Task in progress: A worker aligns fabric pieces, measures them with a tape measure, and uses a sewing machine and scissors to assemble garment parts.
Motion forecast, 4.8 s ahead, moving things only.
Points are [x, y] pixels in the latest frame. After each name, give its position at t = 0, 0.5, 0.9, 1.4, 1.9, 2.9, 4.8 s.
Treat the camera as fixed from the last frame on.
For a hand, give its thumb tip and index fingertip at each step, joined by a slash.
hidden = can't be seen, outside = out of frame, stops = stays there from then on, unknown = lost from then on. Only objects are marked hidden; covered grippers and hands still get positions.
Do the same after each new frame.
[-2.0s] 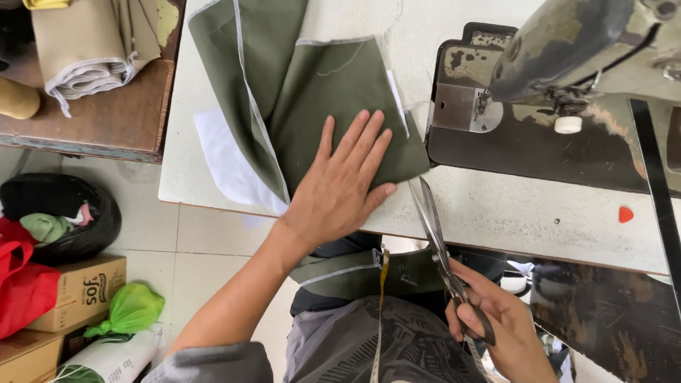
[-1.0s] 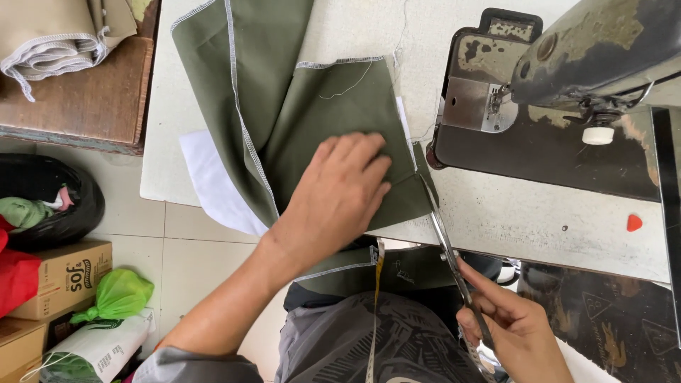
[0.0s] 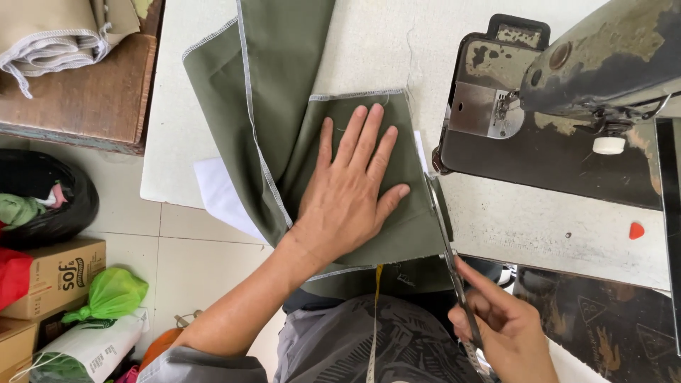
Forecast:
large metal tailor's scissors: [453, 271] [454, 273] [452, 263] [445, 252] [437, 235] [608, 180] [575, 235]
olive green trouser panel with white pocket lining: [296, 144] [294, 149] [296, 151] [296, 154] [301, 155] outside [400, 150]
left hand: [410, 187]/[394, 127] [415, 200]/[398, 137] [418, 213]/[399, 145] [418, 224]/[400, 157] [418, 231]/[401, 164] [345, 88]/[432, 73] [266, 202]/[261, 198]
right hand: [456, 308]/[459, 255] [454, 311]/[460, 257] [447, 301]/[457, 247] [442, 284]/[453, 233] [427, 263]/[441, 216] [583, 221]/[613, 187] [619, 278]/[587, 239]

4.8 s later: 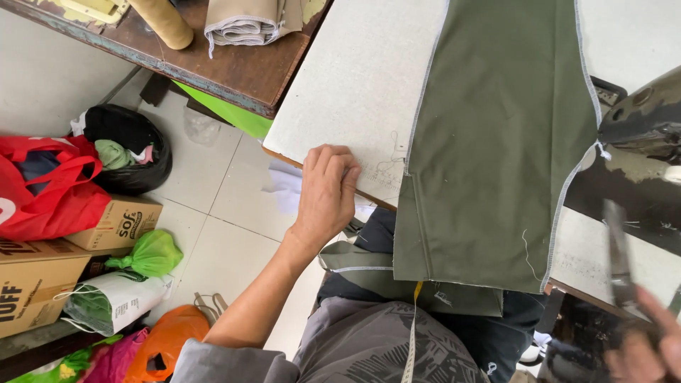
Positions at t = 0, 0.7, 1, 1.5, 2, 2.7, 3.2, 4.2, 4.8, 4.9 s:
large metal tailor's scissors: [623, 285] [419, 244] [535, 293] outside stops
olive green trouser panel with white pocket lining: [495, 138] [495, 138] [495, 138] [497, 137] [508, 129] [457, 125] [412, 151] [456, 87] [528, 124] [528, 139]
left hand: [362, 167]/[358, 164] [368, 163]/[371, 170] [335, 186]/[340, 197] [400, 237]/[394, 256] [400, 233]/[391, 248] [452, 129]/[433, 88] [338, 166]/[346, 158] outside [398, 188]/[420, 192] [397, 200]/[411, 201]
right hand: [666, 331]/[635, 290] [432, 265]/[428, 216] [529, 329]/[541, 272] [563, 289]/[594, 263] [416, 248]/[432, 195] [555, 260]/[560, 249] [531, 250]/[602, 191] [576, 153]/[580, 154] [553, 265]/[532, 251] [530, 283]/[526, 265]

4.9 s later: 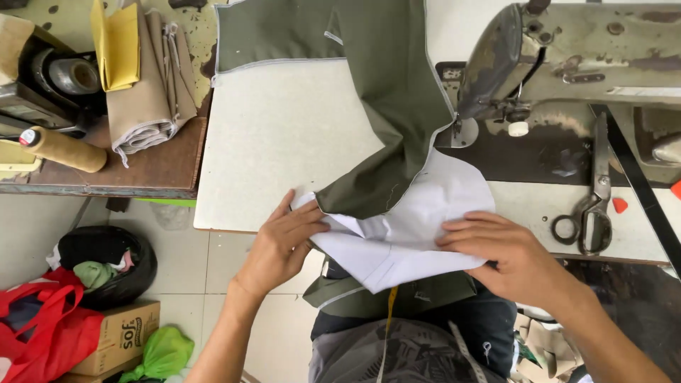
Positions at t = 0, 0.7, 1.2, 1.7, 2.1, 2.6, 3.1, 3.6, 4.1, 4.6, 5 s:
olive green trouser panel with white pocket lining: [396, 138] [379, 112] [380, 123] [390, 128] [391, 119] [380, 94] [382, 105] [388, 108] [382, 110] stops
left hand: [311, 230]/[325, 226] [418, 125]/[398, 103] [387, 164]/[369, 135] [436, 170]/[431, 174] [432, 179]/[422, 175] [417, 154]/[409, 155] [422, 148]/[416, 148] [434, 156]/[429, 154] [422, 155]/[420, 152] [424, 148]/[420, 151] [430, 154]/[430, 149]
right hand: [452, 260]/[439, 247] [449, 210]/[461, 217] [464, 223]/[465, 235] [467, 233]/[469, 245] [467, 231]/[466, 235] [474, 137]/[493, 125] [441, 191]/[452, 160] [438, 184]/[458, 137] [439, 194]/[427, 178] [435, 195]/[434, 167] [441, 197]/[433, 166]

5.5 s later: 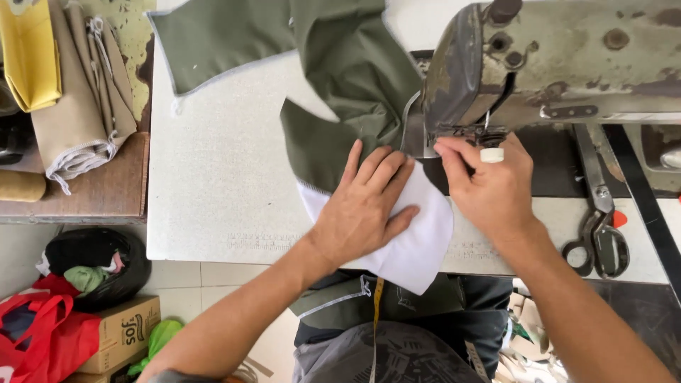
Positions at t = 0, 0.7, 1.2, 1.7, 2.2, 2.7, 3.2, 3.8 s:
olive green trouser panel with white pocket lining: [356, 117] [369, 96] [367, 101] [365, 121] [366, 116] [380, 89] [362, 74] [333, 84]
left hand: [418, 209]/[410, 163] [423, 180]/[423, 132] [422, 185]/[422, 137] [419, 207]/[429, 178] [426, 238]/[432, 183] [389, 209]/[423, 162] [405, 196]/[421, 136] [430, 181]/[411, 120]
right hand: [446, 144]/[442, 147] [469, 126]/[475, 122] outside/[668, 191] [457, 276]/[455, 253] [444, 251]/[443, 208] [403, 240]/[421, 191] [413, 228]/[430, 181] [414, 239]/[418, 205]

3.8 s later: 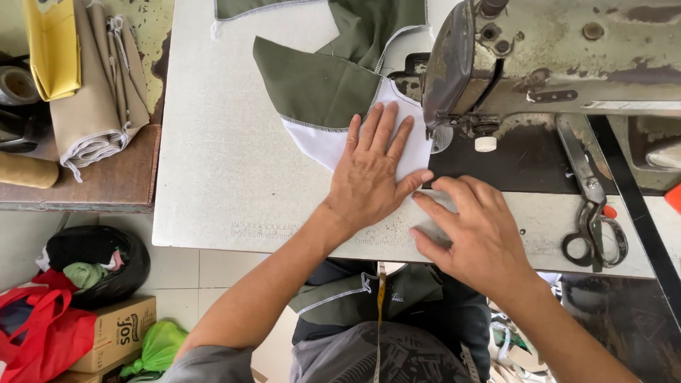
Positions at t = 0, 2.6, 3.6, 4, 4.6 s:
large metal tailor's scissors: [591, 197] [591, 197] [385, 233] [418, 244] [555, 201]
olive green trouser panel with white pocket lining: [340, 80] [310, 53] [249, 120] [245, 122] [316, 140]
left hand: [429, 175]/[413, 117] [410, 96]/[399, 49] [333, 129]/[310, 97] [340, 143]/[316, 103] [358, 188]/[332, 147]
right hand: [414, 229]/[418, 196] outside [406, 253]/[390, 224] [422, 277]/[427, 229] [533, 238]/[545, 200]

